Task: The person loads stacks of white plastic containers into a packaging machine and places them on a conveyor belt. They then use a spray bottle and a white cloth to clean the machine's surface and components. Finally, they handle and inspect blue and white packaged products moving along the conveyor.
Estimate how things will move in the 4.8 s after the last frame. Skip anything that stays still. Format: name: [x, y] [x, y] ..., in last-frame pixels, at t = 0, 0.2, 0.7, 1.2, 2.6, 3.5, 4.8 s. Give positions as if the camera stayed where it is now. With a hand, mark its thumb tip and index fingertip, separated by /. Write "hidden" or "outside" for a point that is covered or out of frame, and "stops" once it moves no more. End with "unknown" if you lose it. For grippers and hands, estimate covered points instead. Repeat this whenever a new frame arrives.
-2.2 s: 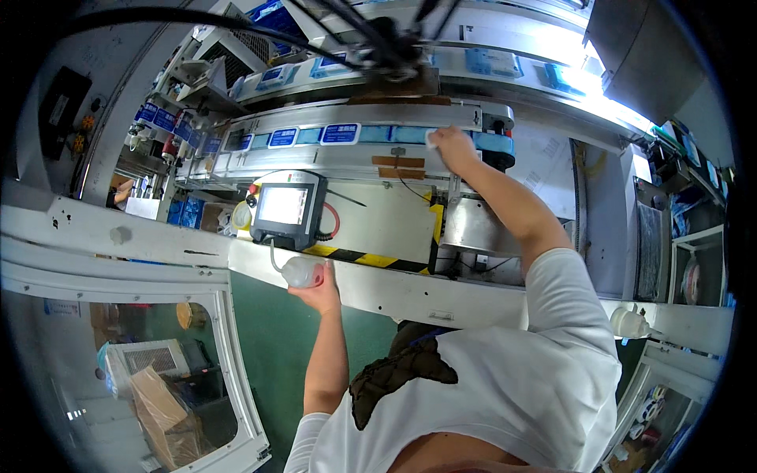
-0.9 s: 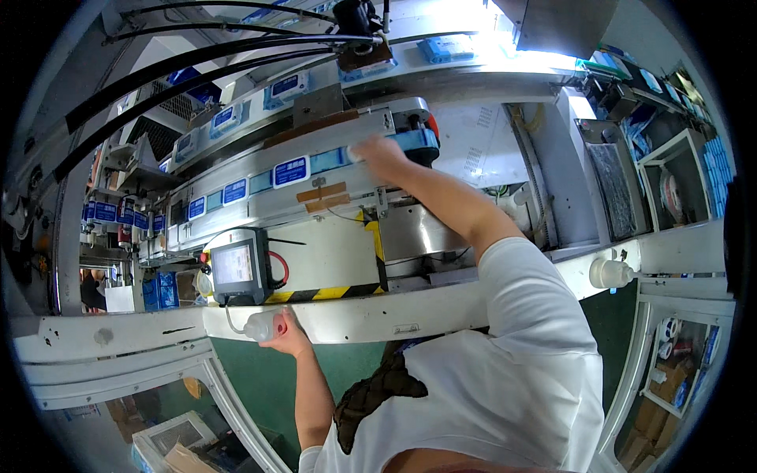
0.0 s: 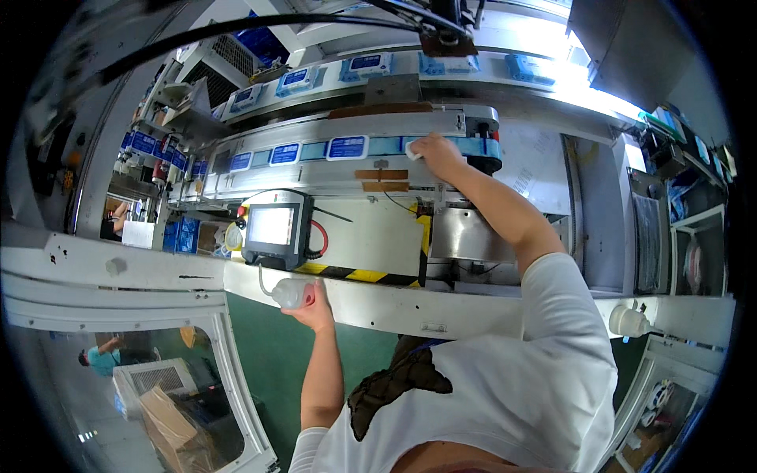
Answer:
white cleaning cloth: [413, 150] [426, 143] [409, 150] [432, 144] [415, 147] [411, 149] [413, 136]
right hand: [433, 150]/[422, 144] [439, 150]/[428, 143] [428, 148]/[418, 143] [445, 148]/[437, 142] [428, 150]/[420, 145] [431, 149]/[422, 144] [423, 143]/[415, 140]

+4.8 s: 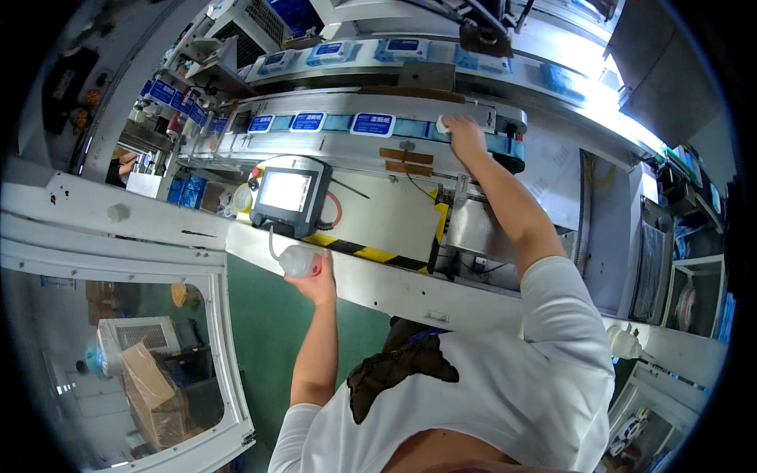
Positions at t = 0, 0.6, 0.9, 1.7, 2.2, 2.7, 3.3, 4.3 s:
white cleaning cloth: [442, 124] [459, 134] [458, 127] [431, 136] [462, 135] [445, 125] [450, 131] [448, 131]
right hand: [451, 133]/[443, 128] [474, 136]/[466, 132] [465, 137]/[459, 131] [452, 135]/[444, 128] [473, 140]/[466, 131] [450, 135]/[444, 129] [465, 136]/[457, 129] [461, 138]/[454, 131]

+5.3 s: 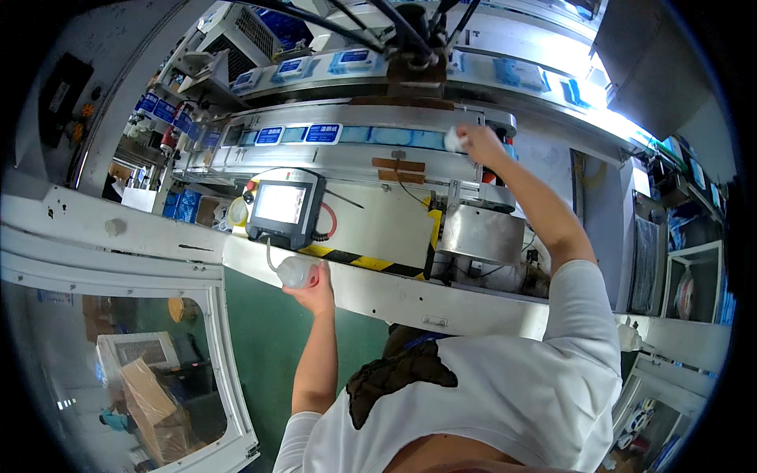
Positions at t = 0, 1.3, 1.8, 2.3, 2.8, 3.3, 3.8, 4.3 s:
white cleaning cloth: [454, 140] [435, 134] [453, 139] [455, 134] [462, 139] [438, 142] [452, 147] [432, 132]
right hand: [467, 141]/[459, 133] [442, 141]/[435, 135] [462, 141]/[456, 135] [462, 139]/[457, 132] [469, 143]/[463, 136] [452, 141]/[445, 135] [462, 146]/[455, 139] [441, 140]/[433, 133]

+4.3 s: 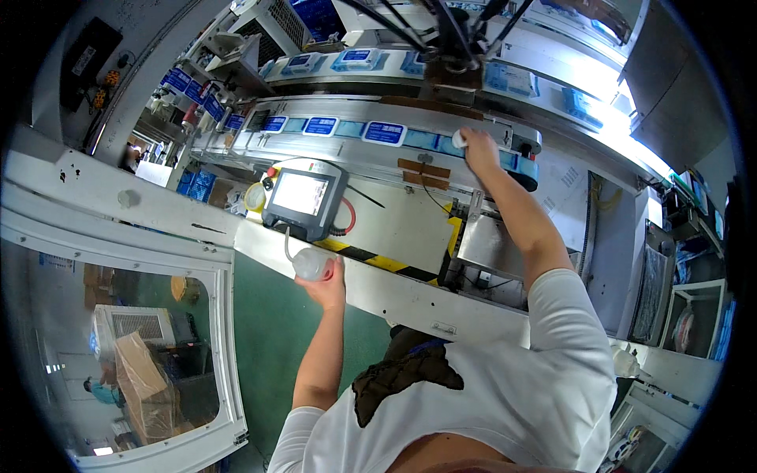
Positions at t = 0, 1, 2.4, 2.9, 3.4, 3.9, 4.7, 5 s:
translucent squeeze bottle with red label: [312, 264] [314, 264] [503, 351] [645, 367] stops
white cleaning cloth: [459, 140] [448, 147] [575, 395] [581, 446] [600, 427] [542, 372] [442, 319] [459, 317]
left hand: [338, 258]/[301, 267] [340, 257]/[302, 268] [490, 365]/[501, 343] [631, 373]/[641, 346] [590, 410]/[607, 395] [527, 366]/[540, 349] [427, 320]/[442, 298] [442, 319]/[452, 301]
right hand: [467, 148]/[460, 141] [464, 149]/[457, 142] [578, 401]/[588, 382] [583, 451]/[591, 440] [602, 434]/[608, 418] [551, 375]/[553, 358] [451, 317]/[457, 312] [467, 323]/[471, 309]

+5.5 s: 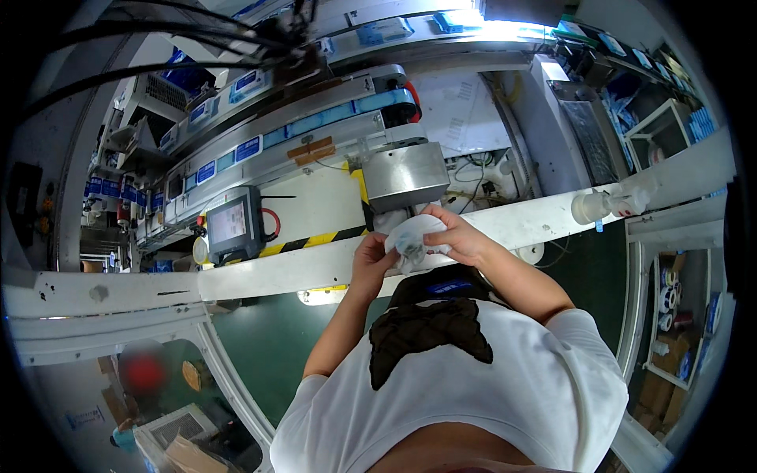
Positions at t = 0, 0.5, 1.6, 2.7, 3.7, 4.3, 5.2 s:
white cleaning cloth: [414, 240] [412, 237] [410, 206] [405, 177] [354, 104] [353, 100] [397, 312]
left hand: [397, 251]/[392, 243] [399, 253]/[392, 243] [407, 242]/[400, 217] [314, 256]/[303, 252] [303, 255]/[304, 262] [305, 257]/[302, 262] [336, 411]/[339, 411]
right hand: [424, 241]/[420, 221] [418, 235]/[422, 222] [413, 223]/[413, 196] [404, 180]/[401, 170] [363, 109]/[355, 104] [357, 109]/[353, 107] [406, 314]/[394, 299]

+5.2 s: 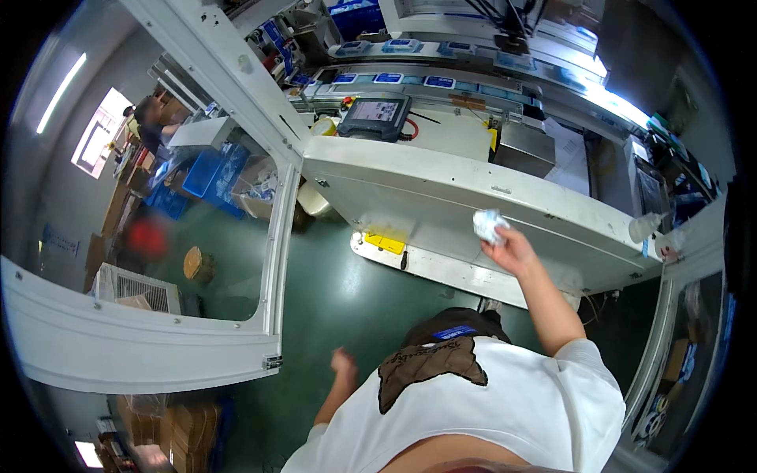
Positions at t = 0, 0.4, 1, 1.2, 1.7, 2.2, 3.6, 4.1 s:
white cleaning cloth: [490, 226] [561, 378] hidden hidden hidden [363, 249] hidden hidden
white-framed machine door with window: [148, 201] [161, 188] [193, 151] [268, 107] [380, 102] [292, 94] stops
white-framed machine door with window: [677, 361] [677, 361] [700, 358] [700, 358] [702, 266] [598, 191] hidden hidden
left hand: [336, 344]/[340, 344] [255, 333]/[268, 326] [347, 305]/[357, 308] [380, 274]/[398, 269] [453, 242]/[456, 235] [302, 257]/[304, 258] unknown
right hand: [500, 227]/[491, 216] [567, 378]/[566, 376] [609, 437]/[609, 430] [586, 427]/[583, 419] [557, 332]/[557, 328] [361, 245]/[366, 247] [288, 149]/[287, 154] [252, 95]/[254, 98]

